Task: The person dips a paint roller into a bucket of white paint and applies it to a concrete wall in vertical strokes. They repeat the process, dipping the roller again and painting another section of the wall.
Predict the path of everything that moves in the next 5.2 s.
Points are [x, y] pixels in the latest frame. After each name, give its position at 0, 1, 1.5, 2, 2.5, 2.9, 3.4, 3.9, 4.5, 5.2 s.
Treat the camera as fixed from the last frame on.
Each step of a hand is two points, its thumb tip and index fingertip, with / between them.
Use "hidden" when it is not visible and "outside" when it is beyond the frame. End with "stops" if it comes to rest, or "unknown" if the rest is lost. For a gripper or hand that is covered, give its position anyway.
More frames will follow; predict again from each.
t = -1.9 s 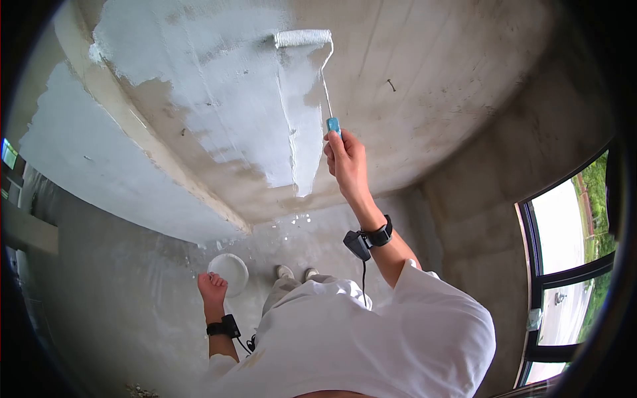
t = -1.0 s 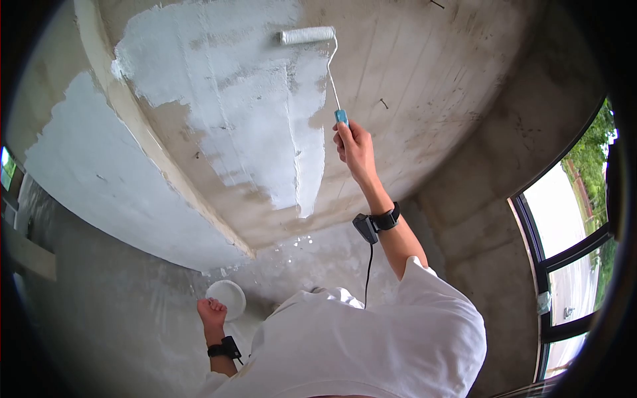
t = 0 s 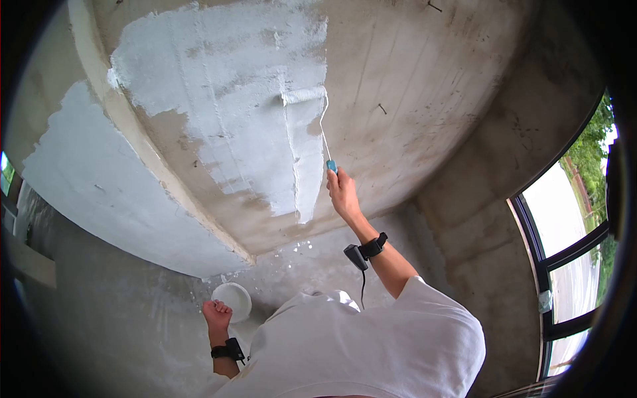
small paint roller with blue handle: [321, 121] [314, 132] [306, 46] [298, 89] [294, 93] [283, 50] [287, 134] [257, 41] [275, 137] [231, 70]
left hand: [211, 300]/[215, 303] [210, 305]/[213, 307] [213, 305]/[216, 307] [209, 310]/[213, 312] [202, 311]/[205, 313] [196, 316]/[200, 319] [192, 325]/[195, 327] [191, 330]/[195, 332] [186, 325]/[189, 327] [168, 314]/[170, 317]
right hand: [330, 169]/[332, 180] [324, 177]/[327, 187] [317, 107]/[322, 123] [307, 146]/[308, 160] [305, 149]/[312, 160] [282, 118]/[293, 132] [290, 184]/[300, 191] [261, 114]/[277, 126] [284, 186]/[294, 192] [235, 141]/[250, 153]

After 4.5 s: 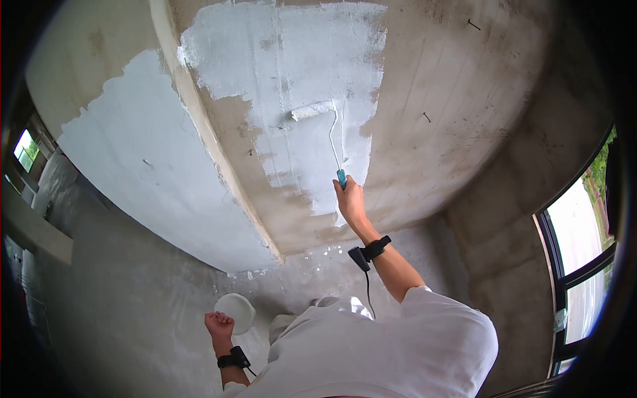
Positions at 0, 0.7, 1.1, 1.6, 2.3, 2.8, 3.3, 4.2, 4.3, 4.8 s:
small paint roller with blue handle: [330, 134] [301, 66] [303, 139] [277, 30] [290, 131] [259, 85] [268, 136] [238, 115] [234, 99] [223, 65]
left hand: [212, 312]/[215, 314] [194, 300]/[196, 303] [188, 298]/[190, 302] [193, 301]/[196, 304] [191, 299]/[194, 301] [192, 299]/[195, 302] [190, 301]/[192, 303] [189, 305]/[192, 308] stops
right hand: [335, 180]/[344, 187] [300, 130]/[312, 143] [305, 188]/[315, 197] [282, 96]/[297, 113] [293, 179]/[304, 187] [264, 145]/[276, 154] [275, 185]/[285, 192] [240, 171]/[251, 178] [237, 157]/[249, 163] [229, 128]/[242, 135]

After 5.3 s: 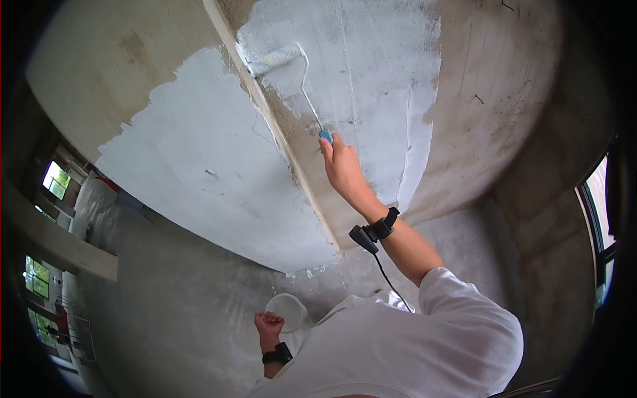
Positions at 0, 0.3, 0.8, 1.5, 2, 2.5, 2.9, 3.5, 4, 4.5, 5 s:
small paint roller with blue handle: [303, 88] [321, 135] [309, 104] [303, 92] [321, 147] [291, 57] [315, 120] [307, 101] [298, 73] [317, 128] [332, 170]
right hand: [321, 141]/[331, 150] [334, 180]/[343, 187] [327, 157]/[335, 164] [318, 144]/[327, 153] [330, 189]/[336, 195] [309, 115]/[317, 130] [328, 168]/[336, 175] [324, 153]/[332, 162] [317, 130]/[327, 144] [330, 174]/[337, 184] [342, 207]/[348, 214]

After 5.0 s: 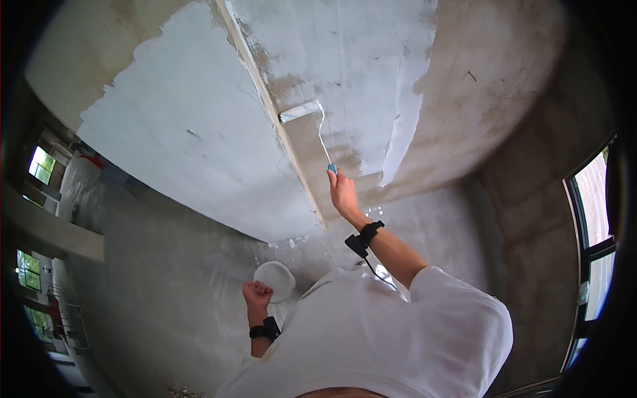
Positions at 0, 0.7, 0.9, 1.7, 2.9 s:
small paint roller with blue handle: [320, 133] [318, 126] [310, 108] [321, 131] [326, 137]
right hand: [330, 172]/[335, 179] [329, 164]/[334, 171] [322, 148]/[329, 156] [334, 170]/[340, 178] [336, 179]/[340, 189]

